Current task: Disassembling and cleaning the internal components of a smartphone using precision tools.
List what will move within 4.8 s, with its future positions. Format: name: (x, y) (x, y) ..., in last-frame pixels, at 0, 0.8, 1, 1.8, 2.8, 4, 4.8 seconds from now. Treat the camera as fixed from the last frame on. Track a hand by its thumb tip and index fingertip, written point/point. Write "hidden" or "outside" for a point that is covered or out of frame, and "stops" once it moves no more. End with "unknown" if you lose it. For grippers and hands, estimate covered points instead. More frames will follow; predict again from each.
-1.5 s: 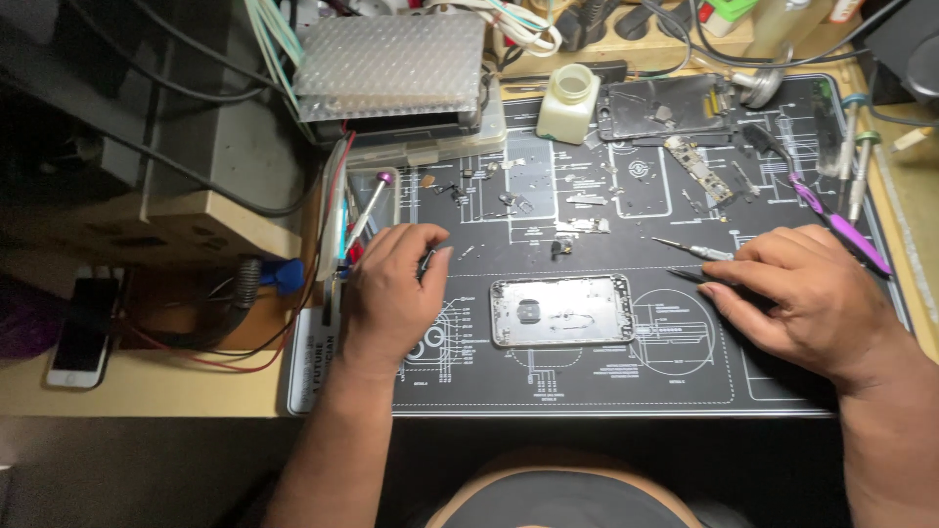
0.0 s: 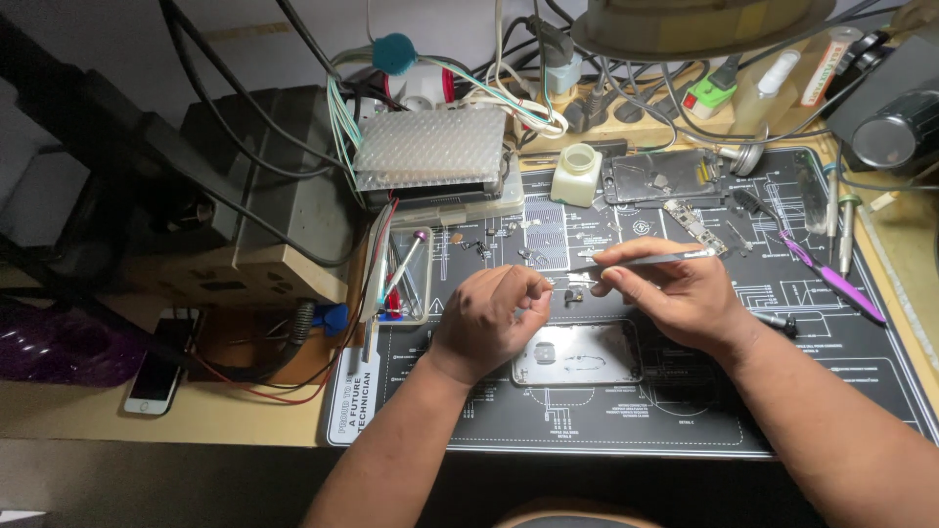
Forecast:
metal tweezers: (643, 261) (624, 305) (622, 303) (628, 315) (647, 269) (668, 434) hidden
left hand: (534, 288)/(532, 300) (543, 310)/(548, 313) (542, 311)/(547, 313) (543, 300)/(538, 264) (567, 313)/(572, 325) (562, 330)/(558, 324) (560, 331)/(562, 320)
right hand: (605, 276)/(598, 266) (598, 307)/(583, 301) (600, 305)/(585, 302) (598, 311)/(582, 316) (618, 294)/(623, 299) (655, 408)/(625, 399) (616, 330)/(613, 322)

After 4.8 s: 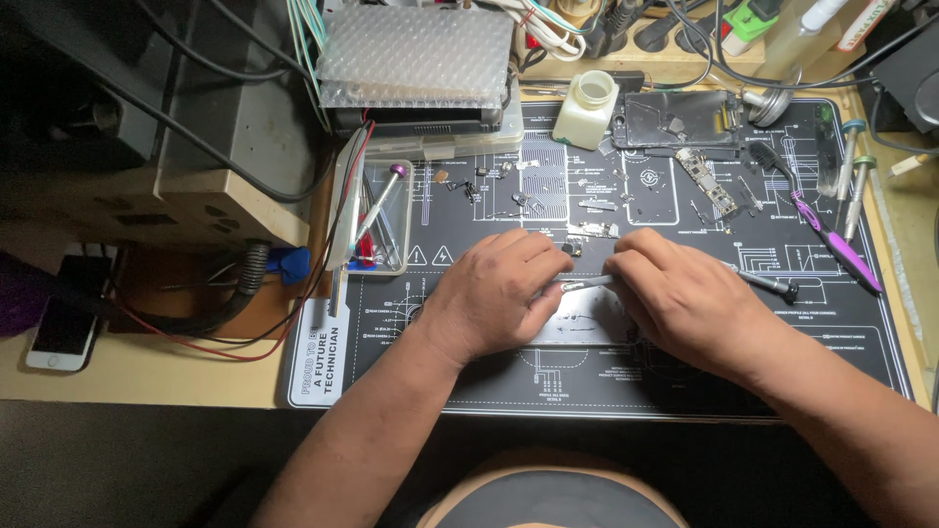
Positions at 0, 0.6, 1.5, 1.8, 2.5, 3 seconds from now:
metal tweezers: hidden hidden (685, 290) (689, 296) (623, 399) (630, 380)
silver smartphone back housing: (577, 312) (568, 315) (575, 310) (576, 319) (563, 339) (553, 340)
left hand: (563, 287)/(565, 274) (568, 294)/(556, 287) (574, 276)/(558, 290) (566, 280)/(554, 299) (561, 302)/(545, 316) (537, 311)/(538, 316)
right hand: (620, 287)/(617, 278) (600, 282)/(600, 282) (691, 294)/(680, 275) (693, 299)/(681, 281) (637, 361)/(642, 372) (637, 346)/(623, 332)

